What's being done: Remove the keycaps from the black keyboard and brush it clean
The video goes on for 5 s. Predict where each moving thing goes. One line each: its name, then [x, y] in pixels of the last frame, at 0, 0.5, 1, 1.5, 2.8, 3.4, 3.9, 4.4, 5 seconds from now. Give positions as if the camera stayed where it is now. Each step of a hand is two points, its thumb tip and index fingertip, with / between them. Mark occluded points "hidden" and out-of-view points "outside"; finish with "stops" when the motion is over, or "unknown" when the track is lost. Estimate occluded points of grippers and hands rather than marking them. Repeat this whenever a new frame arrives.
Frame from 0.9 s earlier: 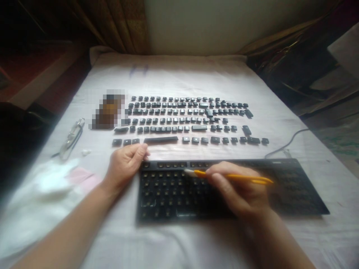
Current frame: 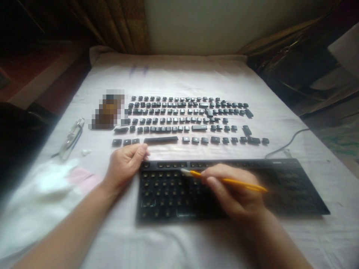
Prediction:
yellow-handled cleaning brush: [225, 180] [223, 175] [222, 179] [222, 178] [230, 173] [227, 179] [224, 176] [233, 175] [225, 175]
right hand: [211, 177]/[203, 182] [212, 173]/[204, 179] [208, 176]/[201, 181] [211, 175]/[204, 180] [216, 171]/[209, 176] [213, 175]/[205, 179] [211, 173]/[204, 177] [215, 173]/[208, 175] [211, 172]/[204, 177]

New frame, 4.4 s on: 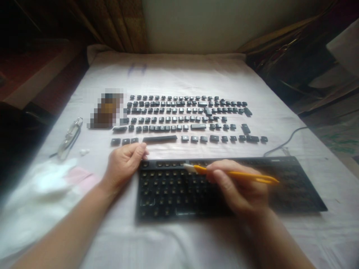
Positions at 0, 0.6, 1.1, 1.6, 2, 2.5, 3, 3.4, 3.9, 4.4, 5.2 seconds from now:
yellow-handled cleaning brush: [231, 174] [223, 174] [224, 178] [223, 174] [223, 179] [230, 176] [225, 177] [233, 178] [224, 175] [228, 179] [223, 177]
right hand: [213, 172]/[206, 174] [209, 171]/[203, 176] [208, 174]/[201, 179] [210, 171]/[203, 177] [209, 175]/[201, 179] [214, 172]/[207, 177] [209, 173]/[201, 178] [215, 173]/[206, 177] [210, 172]/[202, 177] [212, 175]/[203, 180] [206, 173]/[199, 178]

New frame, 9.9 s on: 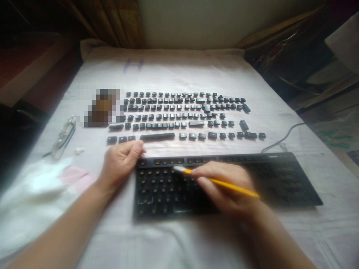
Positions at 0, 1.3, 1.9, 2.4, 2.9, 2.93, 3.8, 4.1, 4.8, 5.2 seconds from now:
yellow-handled cleaning brush: [216, 182] [217, 181] [214, 180] [231, 170] [223, 168] [224, 168] [222, 172] [222, 176] [219, 177] [222, 172]
right hand: [200, 178]/[193, 180] [201, 177]/[193, 179] [199, 176]/[192, 179] [211, 166]/[203, 167] [209, 165]/[202, 170] [208, 165]/[202, 170] [207, 169]/[200, 174] [205, 172]/[199, 177] [203, 172]/[197, 178] [208, 169]/[201, 175]

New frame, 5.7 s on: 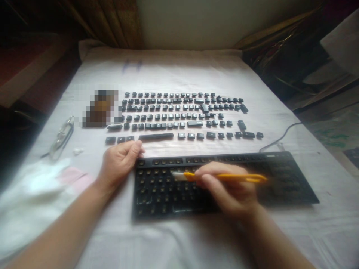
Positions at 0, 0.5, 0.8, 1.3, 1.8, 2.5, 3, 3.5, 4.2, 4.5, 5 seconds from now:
yellow-handled cleaning brush: [220, 177] [255, 166] [257, 154] [248, 172] [240, 195] [232, 194] [235, 188] [227, 185] [241, 190] [235, 191] [237, 189]
left hand: [140, 145]/[142, 154] [142, 145]/[142, 155] [142, 146]/[141, 156] [136, 157]/[137, 149] [136, 150]/[143, 149] [141, 152]/[146, 154] [144, 152]/[150, 154] [145, 152]/[151, 156] [147, 154]/[150, 157] stops
right hand: [203, 174]/[197, 179] [236, 153]/[230, 162] [238, 149]/[235, 146] [234, 170]/[226, 174] [219, 181]/[216, 185] [215, 181]/[210, 184] [220, 178]/[217, 186] [215, 178]/[213, 187] [225, 180]/[218, 190] [217, 177]/[214, 184] [219, 178]/[216, 185]

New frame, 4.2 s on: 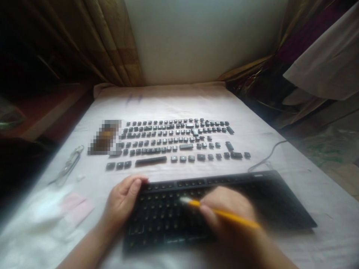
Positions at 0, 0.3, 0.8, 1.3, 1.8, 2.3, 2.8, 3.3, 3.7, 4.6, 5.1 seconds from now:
yellow-handled cleaning brush: [219, 212] [216, 214] [218, 211] [234, 209] [232, 203] [223, 205] [220, 203] [222, 197] [231, 198] [220, 191] [221, 191]
right hand: [204, 203]/[202, 213] [200, 199]/[198, 207] [202, 201]/[199, 208] [213, 197]/[210, 205] [213, 192]/[212, 202] [210, 196]/[206, 202] [205, 194]/[201, 201] [210, 191]/[205, 200] [214, 191]/[207, 197] [208, 187]/[202, 192] [208, 186]/[202, 193]

